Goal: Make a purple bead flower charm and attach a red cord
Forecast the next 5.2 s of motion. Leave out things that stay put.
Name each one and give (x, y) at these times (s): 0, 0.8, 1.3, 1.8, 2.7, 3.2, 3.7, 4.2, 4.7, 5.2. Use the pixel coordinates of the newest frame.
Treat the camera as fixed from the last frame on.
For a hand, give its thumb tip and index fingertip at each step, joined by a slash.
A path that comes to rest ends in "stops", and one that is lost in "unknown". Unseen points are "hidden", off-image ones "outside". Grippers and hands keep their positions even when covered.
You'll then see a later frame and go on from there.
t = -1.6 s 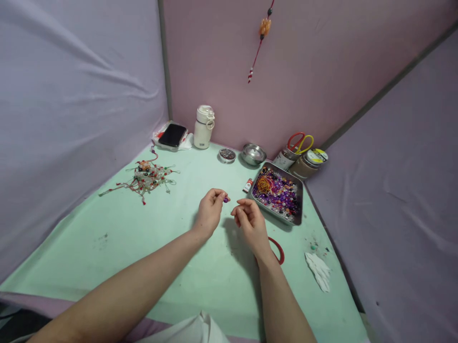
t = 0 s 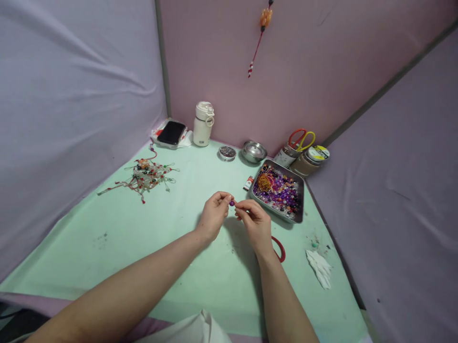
purple bead flower on clear thread: (232, 202) (235, 208) (232, 207) (228, 224) (227, 226) (227, 222) (227, 223) (226, 222) (225, 213) (221, 207)
left hand: (232, 194)/(232, 199) (236, 196)/(237, 201) (232, 190)/(232, 194) (240, 205)/(243, 209) (243, 210)/(244, 213) (241, 203)/(239, 206) (241, 201)/(239, 203) (240, 201)/(238, 203) (240, 194)/(238, 196) (248, 177)/(244, 178)
right hand: (238, 208)/(235, 208) (248, 203)/(244, 207) (250, 202)/(246, 204) (246, 203)/(242, 204) (245, 204)/(242, 207) (237, 209)/(236, 211) (236, 209)/(236, 214) (237, 209)/(236, 214) (235, 211)/(228, 204) (235, 209)/(231, 204)

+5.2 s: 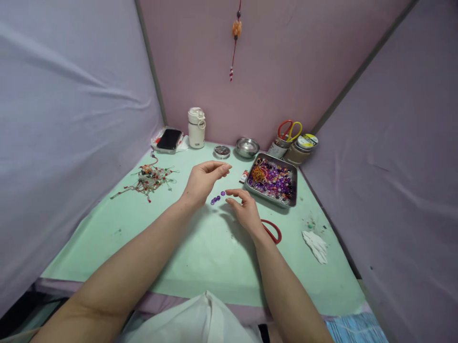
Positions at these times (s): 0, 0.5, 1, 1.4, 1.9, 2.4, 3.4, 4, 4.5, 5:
purple bead flower on clear thread: (218, 198) (226, 209) (226, 199) (220, 212) (216, 213) stops
left hand: (231, 165)/(230, 168) (246, 161)/(243, 164) (251, 142)/(247, 146) (240, 151)/(236, 157) (235, 161)/(232, 165) (233, 156)/(232, 160) (232, 161)/(232, 162) (231, 163)/(229, 166) stops
right hand: (228, 198)/(225, 194) (232, 194)/(231, 190) (228, 200)/(230, 199) (220, 218)/(220, 212) (228, 217)/(222, 202) (231, 168)/(228, 167) (228, 160)/(229, 165) (229, 161)/(229, 165) (229, 159)/(230, 164) (246, 159)/(249, 165)

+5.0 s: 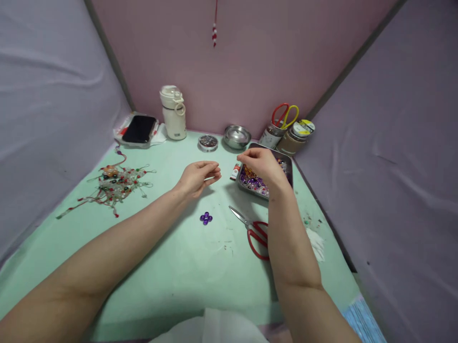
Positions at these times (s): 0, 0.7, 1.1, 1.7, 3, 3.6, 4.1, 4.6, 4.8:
purple bead: hidden hidden hidden hidden (240, 156) (237, 155) (234, 162) (228, 170) (228, 172)
left hand: (219, 163)/(217, 166) (217, 167)/(215, 168) (216, 167)/(215, 168) (217, 168)/(215, 170) (232, 175)/(230, 178) (232, 174)/(229, 177) (231, 174)/(229, 177) (229, 173)/(229, 176) (227, 172)/(227, 176)
right hand: (238, 156)/(242, 162) (261, 181)/(255, 181) (256, 181)/(250, 180) (262, 178)/(261, 179) (241, 156)/(240, 150) (239, 158)/(238, 152) (235, 165)/(234, 158) (230, 172)/(227, 160) (229, 173)/(223, 161)

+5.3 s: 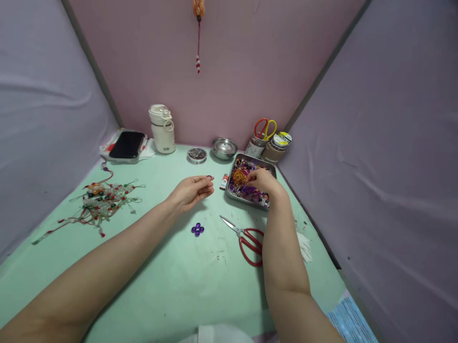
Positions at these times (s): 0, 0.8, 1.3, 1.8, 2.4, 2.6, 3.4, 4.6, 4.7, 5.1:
purple bead: (211, 177) (211, 177) (204, 172) (203, 171) (202, 171) (202, 170) (205, 173) (206, 174) stops
purple bead: hidden hidden (229, 167) (224, 167) (224, 167) (224, 166) (225, 163) (211, 176) stops
left hand: (210, 179)/(212, 179) (211, 178)/(211, 178) (209, 172)/(206, 173) (209, 172)/(205, 172) (208, 172)/(204, 172) (208, 173)/(204, 172) (210, 174)/(207, 173) (211, 177)/(209, 175) (211, 178)/(209, 175) (214, 183)/(213, 174)
right hand: (249, 184)/(247, 185) (247, 192)/(245, 190) (230, 168)/(230, 162) (226, 169)/(228, 164) (225, 170)/(228, 165) (225, 170)/(227, 165) (224, 167)/(225, 163) (208, 170)/(209, 174) (208, 170)/(209, 173) (209, 167)/(209, 171)

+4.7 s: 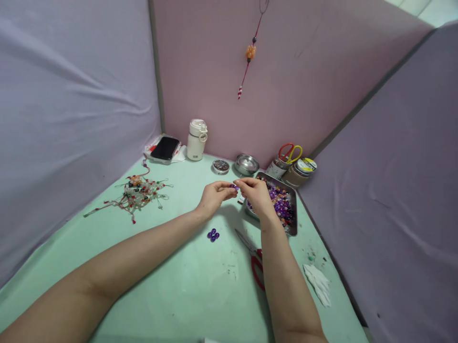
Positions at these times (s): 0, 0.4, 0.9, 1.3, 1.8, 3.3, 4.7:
purple bead flower on clear thread: (213, 234) (216, 231) (216, 225) stops
right hand: (235, 181)/(234, 184) (238, 179)/(236, 182) (237, 181)/(235, 184) (239, 179)/(238, 183) (240, 179)/(238, 183) (223, 228)/(216, 223) (238, 180)/(238, 183)

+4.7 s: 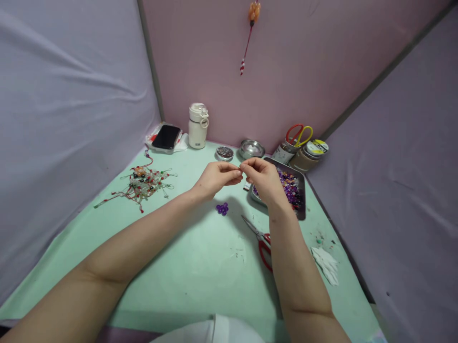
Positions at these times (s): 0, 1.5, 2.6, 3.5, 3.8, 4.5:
purple bead flower on clear thread: (223, 209) (232, 205) (225, 207) stops
purple bead: hidden hidden (255, 157) (253, 160) (246, 165) (238, 169)
right hand: (242, 166)/(242, 169) (281, 193)/(278, 191) (257, 159)/(257, 155) (255, 163)/(256, 158) (248, 168)/(249, 158) (241, 170)/(237, 162)

